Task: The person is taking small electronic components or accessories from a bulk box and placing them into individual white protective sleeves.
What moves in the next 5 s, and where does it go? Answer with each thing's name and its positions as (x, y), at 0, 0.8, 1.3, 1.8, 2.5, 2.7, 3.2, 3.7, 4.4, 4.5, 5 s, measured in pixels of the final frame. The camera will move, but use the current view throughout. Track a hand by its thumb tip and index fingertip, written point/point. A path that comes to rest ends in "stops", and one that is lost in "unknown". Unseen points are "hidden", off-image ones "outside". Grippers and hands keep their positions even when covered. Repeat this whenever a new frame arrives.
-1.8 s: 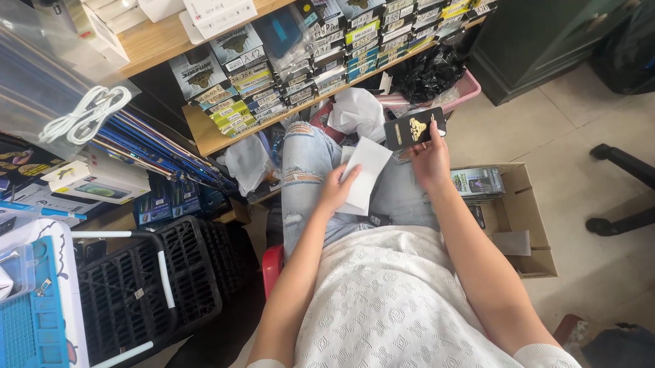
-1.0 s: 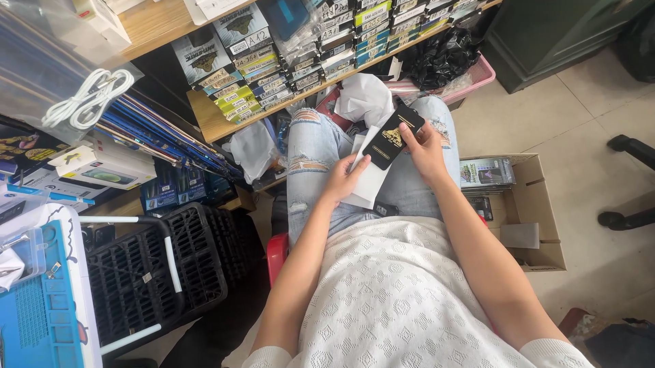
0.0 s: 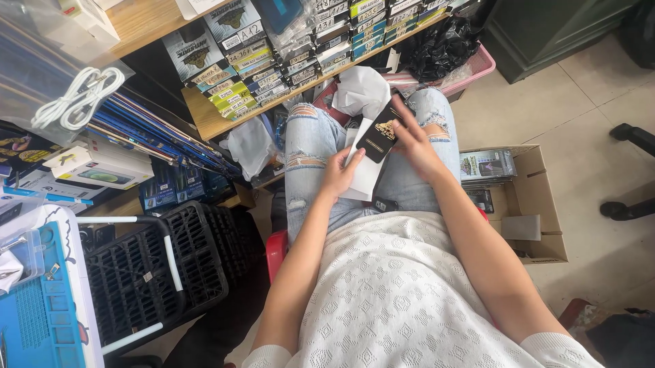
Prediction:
black screen protector with gold logo: (383, 132) (374, 121) (370, 120) (371, 120) (379, 123) (382, 129) (384, 127) (377, 125) (378, 125) (373, 124) (368, 117)
left hand: (367, 150)/(370, 155) (359, 144)/(363, 148) (355, 144)/(360, 149) (357, 145)/(361, 151) (361, 149)/(365, 152) (365, 149)/(368, 153) (363, 151)/(368, 155) (361, 148)/(365, 154) (362, 147)/(365, 153) (360, 146)/(364, 153) (354, 144)/(359, 150)
right hand: (393, 123)/(391, 103) (379, 136)/(370, 130) (372, 146)/(363, 127) (380, 141)/(371, 129) (369, 154)/(359, 138) (386, 130)/(389, 102) (367, 162)/(354, 143) (377, 140)/(374, 112) (389, 128)/(400, 98) (384, 131)/(388, 101) (366, 156)/(356, 149)

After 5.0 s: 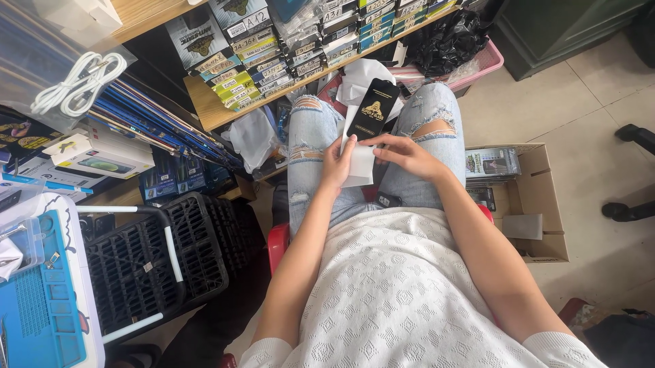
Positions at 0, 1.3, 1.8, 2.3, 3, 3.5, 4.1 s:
black screen protector with gold logo: (374, 110) (391, 127) (396, 121) (413, 105) (388, 122) hidden hidden
white protective sleeve: (357, 153) (368, 161) (371, 158) (372, 166) (370, 166) (367, 163) (374, 158)
left hand: (358, 138)/(363, 144) (370, 145)/(374, 147) (370, 142)/(374, 144) (370, 143)/(374, 144) (369, 142)/(374, 143) stops
right hand: (371, 150)/(360, 142) (400, 116)/(420, 87) (397, 120)/(396, 112) (414, 110)/(416, 106) (387, 128)/(393, 106) (380, 141)/(378, 127) (379, 136)/(379, 125)

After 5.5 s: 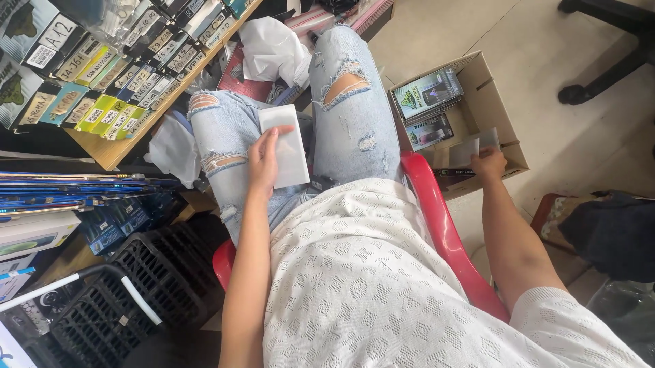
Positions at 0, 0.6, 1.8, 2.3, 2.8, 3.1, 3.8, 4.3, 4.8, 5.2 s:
white protective sleeve: (475, 147) (481, 144) (463, 161) stops
black screen protector with gold logo: hidden hidden (290, 104) (292, 103) (294, 102) (295, 101) (319, 74) (299, 101) (276, 101) (282, 104)
white protective sleeve: (285, 145) (285, 145) (282, 148) (283, 148) (285, 154) (288, 151) (275, 144) (283, 155) (273, 154) (276, 156)
stack of white sleeves: (285, 147) (285, 147) (278, 150) (267, 149) (267, 149) (271, 148) (259, 146) (269, 150) (261, 150) (261, 152)
left hand: (275, 131)/(294, 130) (277, 129)/(295, 128) (279, 137)/(273, 118) (279, 138)/(284, 137) (282, 142)/(288, 145) (285, 140)/(291, 144) (266, 132)/(277, 136) (280, 138)/(288, 142) (267, 137)/(275, 135) (270, 136)/(278, 136)
right hand: (476, 155)/(480, 151) (486, 155)/(492, 147) (292, 111)/(283, 99) (286, 105)/(285, 105) (287, 115)/(287, 120) (299, 92)/(295, 91) (327, 49)/(324, 57) (300, 87)/(306, 68) (271, 142)/(254, 123) (283, 108)/(274, 85)

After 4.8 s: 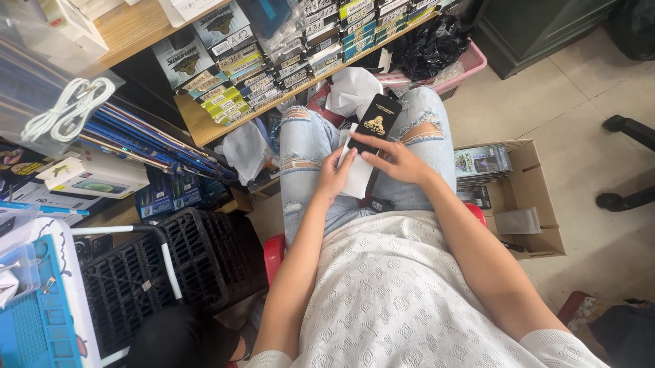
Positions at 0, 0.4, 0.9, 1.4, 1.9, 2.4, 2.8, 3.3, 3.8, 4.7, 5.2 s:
black screen protector with gold logo: (375, 125) (378, 129) (369, 122) (371, 126) (363, 119) (371, 125) (360, 117) (368, 122) (369, 123) (375, 128) (374, 129)
right hand: (361, 155)/(351, 137) (378, 131)/(375, 113) (362, 156)/(351, 143) (379, 130)/(382, 102) (364, 151)/(353, 149) (378, 130)/(387, 98) (362, 163)/(350, 152) (381, 131)/(380, 106) (363, 159)/(351, 140) (361, 164)/(348, 145) (377, 133)/(386, 98)

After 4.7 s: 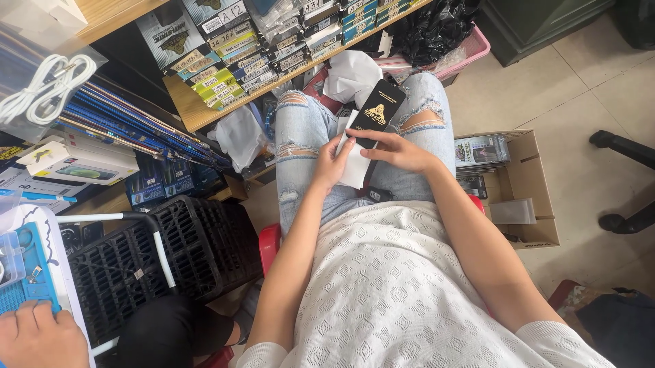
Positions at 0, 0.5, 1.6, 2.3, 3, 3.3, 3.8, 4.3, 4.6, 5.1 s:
black screen protector with gold logo: (376, 114) (374, 116) (360, 105) (373, 113) (362, 106) (368, 110) (373, 114) (380, 119) stops
left hand: (355, 139)/(360, 143) (358, 139)/(361, 140) (343, 132)/(348, 137) (354, 135)/(357, 139) (347, 131)/(351, 134) (349, 132)/(353, 136) (354, 139)/(358, 140) (358, 141)/(362, 141) (360, 140)/(363, 138) (349, 133)/(354, 131)
right hand: (360, 152)/(347, 132) (378, 120)/(388, 83) (363, 145)/(351, 129) (385, 113)/(394, 82) (364, 143)/(355, 144) (377, 124)/(370, 108) (363, 147)/(354, 120) (386, 111)/(393, 84) (383, 113)/(384, 105) (382, 116)/(380, 110)

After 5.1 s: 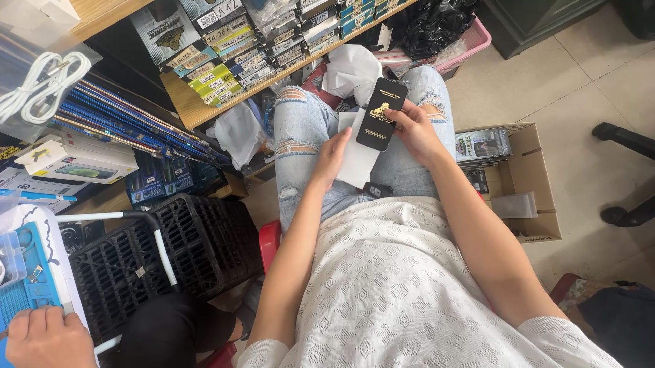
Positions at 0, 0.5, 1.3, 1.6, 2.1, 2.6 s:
black screen protector with gold logo: (382, 113) (399, 96) (383, 107) (380, 112) hidden hidden
white protective sleeve: (358, 151) (359, 155) (360, 156) (360, 156) (357, 155) (424, 111)
left hand: (348, 129)/(354, 126) (357, 134)/(361, 137) (357, 133)/(363, 137) (355, 134)/(360, 139) (353, 133)/(358, 135) (350, 131)/(360, 130)
right hand: (382, 111)/(379, 105) (404, 97)/(403, 94) (383, 108)/(383, 100) (384, 111)/(394, 82) (365, 134)/(362, 125) (445, 100)/(447, 95)

